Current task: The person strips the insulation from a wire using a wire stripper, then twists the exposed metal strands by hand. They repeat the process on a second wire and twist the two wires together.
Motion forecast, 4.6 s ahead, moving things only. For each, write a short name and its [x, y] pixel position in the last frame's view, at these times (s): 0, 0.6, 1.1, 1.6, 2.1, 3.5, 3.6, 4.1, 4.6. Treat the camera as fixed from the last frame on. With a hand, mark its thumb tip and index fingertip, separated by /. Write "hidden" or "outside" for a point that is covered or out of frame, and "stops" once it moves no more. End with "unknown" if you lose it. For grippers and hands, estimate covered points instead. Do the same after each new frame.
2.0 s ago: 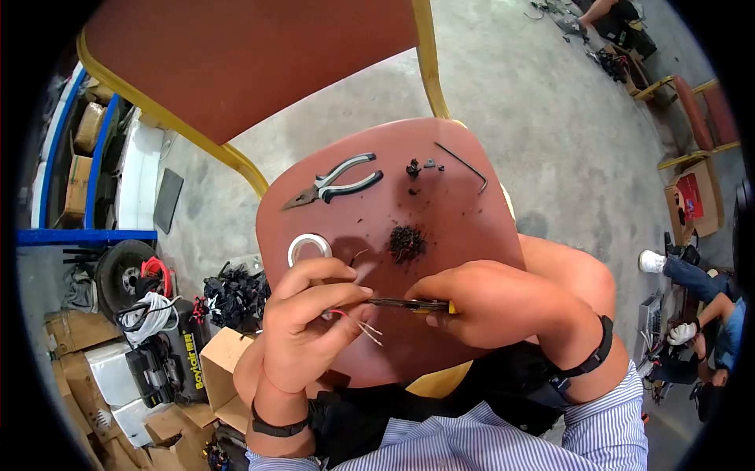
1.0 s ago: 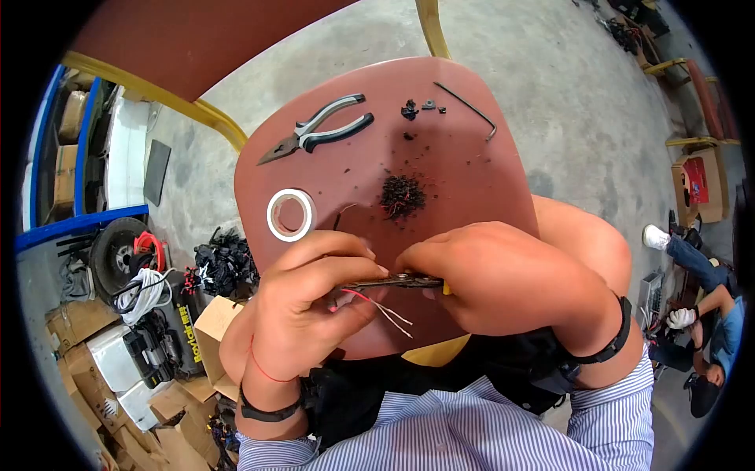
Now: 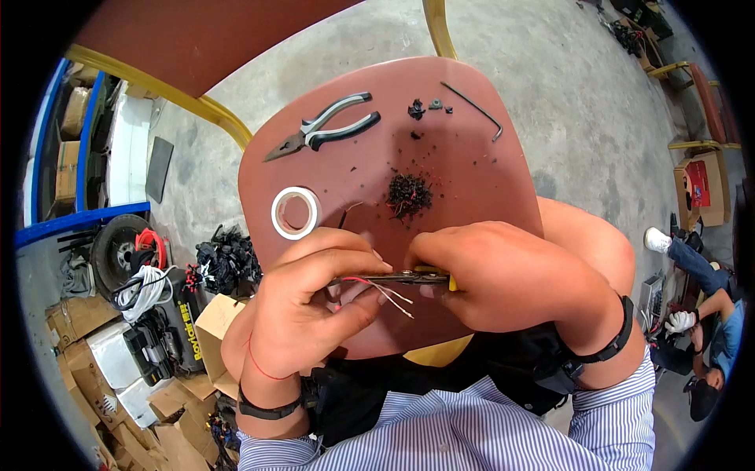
yellow-handled wire stripper: [422, 278] [421, 277] [419, 277] [414, 261] [440, 224] [510, 153] [514, 145] [453, 142] [444, 146]
short black cable with red inner wire: [336, 281] [336, 278] [338, 272] [332, 256] [366, 210] [373, 191] [365, 188] [328, 218] [370, 247]
left hand: [371, 296]/[383, 267] [377, 292]/[382, 268] [373, 291]/[378, 267] [374, 278]/[375, 252] [400, 233]/[400, 208] [393, 198]/[392, 183] [389, 194]/[386, 182] [321, 195]/[354, 210] [357, 220]/[392, 233]
right hand: [443, 286]/[436, 278] [442, 287]/[432, 278] [430, 288]/[433, 275] [434, 273]/[437, 261] [461, 238]/[449, 227] [545, 179]/[519, 147] [542, 170]/[519, 138] [420, 186]/[422, 156] [382, 189]/[388, 158]

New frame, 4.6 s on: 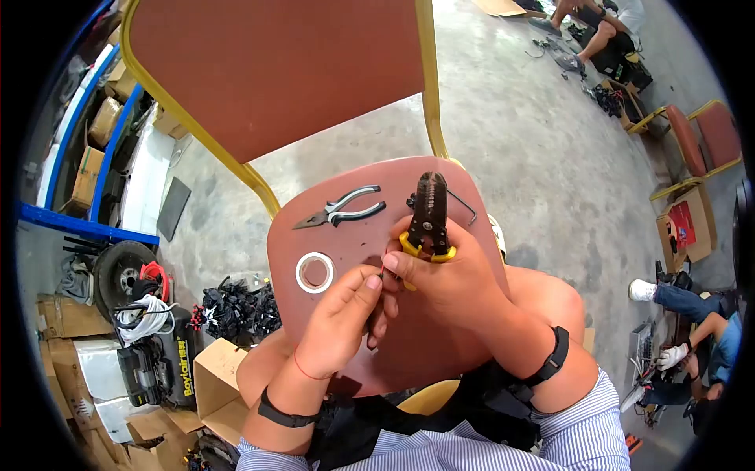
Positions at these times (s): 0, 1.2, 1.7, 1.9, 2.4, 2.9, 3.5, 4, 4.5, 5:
yellow-handled wire stripper: [428, 232] [453, 225] [396, 328] [382, 348] [423, 280] [406, 280] [407, 284] [400, 286] stops
short black cable with red inner wire: [379, 294] [369, 292] [365, 285] [361, 276] [353, 264] [350, 267] [358, 270] [352, 272] stops
left hand: [371, 276]/[393, 287] [356, 270]/[375, 274] [358, 270]/[379, 268] [358, 273]/[372, 267] [352, 266]/[367, 259] [350, 275]/[353, 261] [359, 273]/[361, 275] [356, 275]/[357, 279] [357, 275]/[356, 281] [352, 274]/[353, 274]
right hand: [389, 258]/[394, 239] [415, 234]/[423, 218] [400, 326]/[380, 300] [396, 329]/[388, 317] [405, 287]/[395, 257] [404, 301]/[397, 276] [414, 296]/[400, 271] [416, 300]/[397, 278] [419, 301]/[397, 277] [408, 294]/[404, 278]

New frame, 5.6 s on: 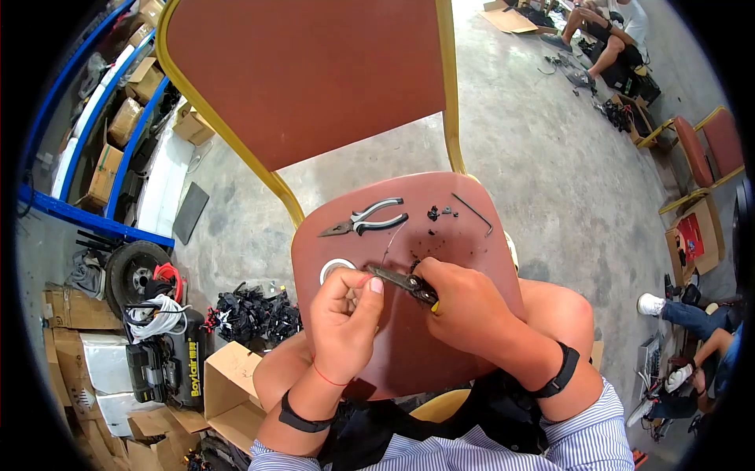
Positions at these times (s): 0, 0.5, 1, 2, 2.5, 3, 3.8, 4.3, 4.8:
yellow-handled wire stripper: [421, 291] [426, 278] [461, 248] [448, 307] [443, 302] [471, 265] [457, 244] [458, 248] [466, 239]
short black cable with red inner wire: [373, 280] [371, 295] [361, 338] [403, 258] [403, 256] [401, 265] [396, 289] [399, 289] [408, 282]
left hand: [376, 282]/[376, 286] [373, 295]/[376, 297] [361, 338]/[362, 342] [399, 253]/[407, 255] [400, 249]/[407, 252] [400, 262]/[404, 256] [414, 285]/[412, 279] [410, 294]/[404, 287] [412, 292]/[410, 276]
right hand: [429, 296]/[426, 285] [444, 290]/[429, 271] [451, 263]/[450, 252] [438, 328]/[430, 324] [435, 323]/[420, 322] [453, 286]/[452, 278] [424, 268]/[432, 249] [426, 273]/[432, 254] [427, 263]/[436, 246]

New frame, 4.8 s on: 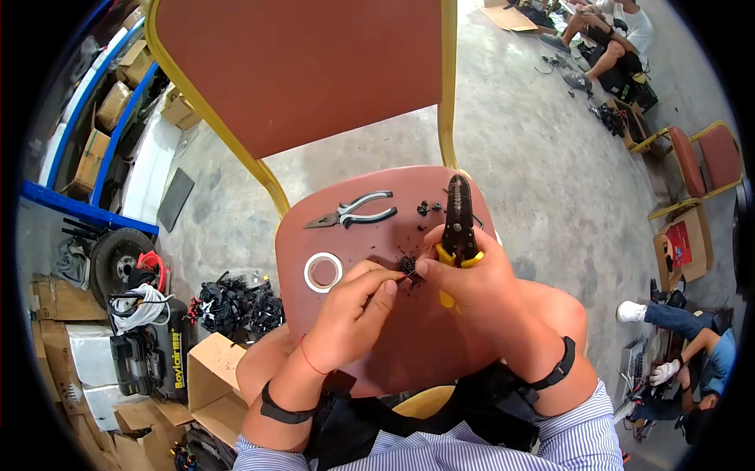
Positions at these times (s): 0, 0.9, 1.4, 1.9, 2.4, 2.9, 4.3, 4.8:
yellow-handled wire stripper: [459, 239] [463, 241] [475, 236] [479, 233] [480, 233] [483, 232] [489, 231] [495, 228]
right hand: [417, 263]/[426, 245] [420, 266]/[428, 246] [432, 260]/[440, 234] [437, 255]/[444, 230] [436, 258]/[444, 232] [440, 257]/[447, 232] [445, 255]/[452, 231] [451, 250]/[458, 228]

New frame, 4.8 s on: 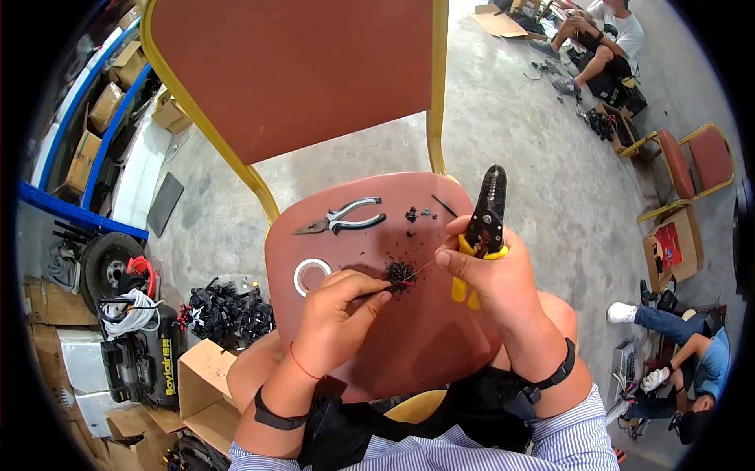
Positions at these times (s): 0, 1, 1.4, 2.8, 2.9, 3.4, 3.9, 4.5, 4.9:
yellow-handled wire stripper: [484, 233] [485, 233] [485, 232] [487, 232] [486, 232] [486, 231] [489, 230] [486, 232] [458, 250]
right hand: [439, 255]/[447, 234] [443, 253]/[451, 230] [442, 252]/[452, 230] [444, 251]/[453, 230] [444, 251]/[453, 230] [444, 250]/[454, 229] [448, 247]/[458, 228] [447, 251]/[455, 229] [428, 261]/[430, 242]

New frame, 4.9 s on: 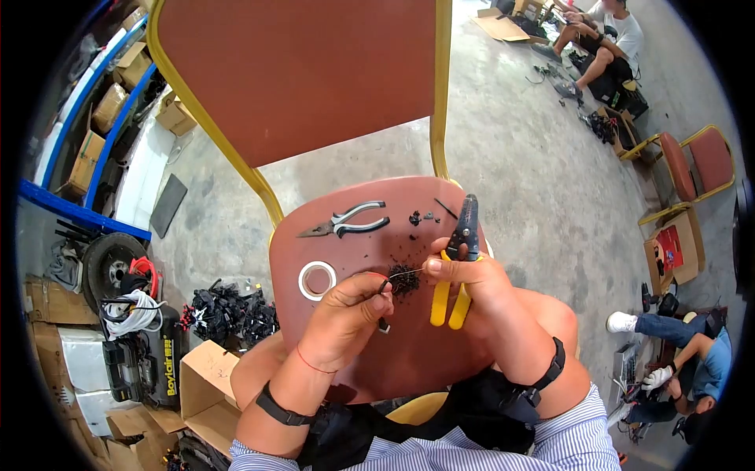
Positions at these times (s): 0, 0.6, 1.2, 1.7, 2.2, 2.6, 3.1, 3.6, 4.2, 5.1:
yellow-handled wire stripper: [460, 253] [494, 235] [445, 261] [419, 294] [413, 301] [415, 302] [414, 304] [412, 306] [413, 299] [460, 242]
short black cable with red inner wire: [382, 292] [383, 286] [376, 287] [356, 282] [373, 282] [374, 285] [369, 284] [366, 290] [364, 287] [388, 346]
left hand: [380, 302]/[385, 287] [383, 299]/[386, 280] [382, 291]/[377, 274] [347, 274]/[365, 282] [378, 286]/[380, 286] [379, 286]/[381, 284] [379, 286]/[378, 283] [376, 291]/[373, 290] [373, 288]/[375, 291] [386, 349]/[394, 344]
right hand: [431, 264]/[433, 245] [467, 232]/[474, 218] [423, 279]/[419, 264] [420, 325]/[392, 301] [420, 325]/[402, 294] [428, 325]/[406, 291] [425, 320]/[405, 289] [424, 320]/[404, 292] [427, 313]/[408, 290] [456, 261]/[442, 242]

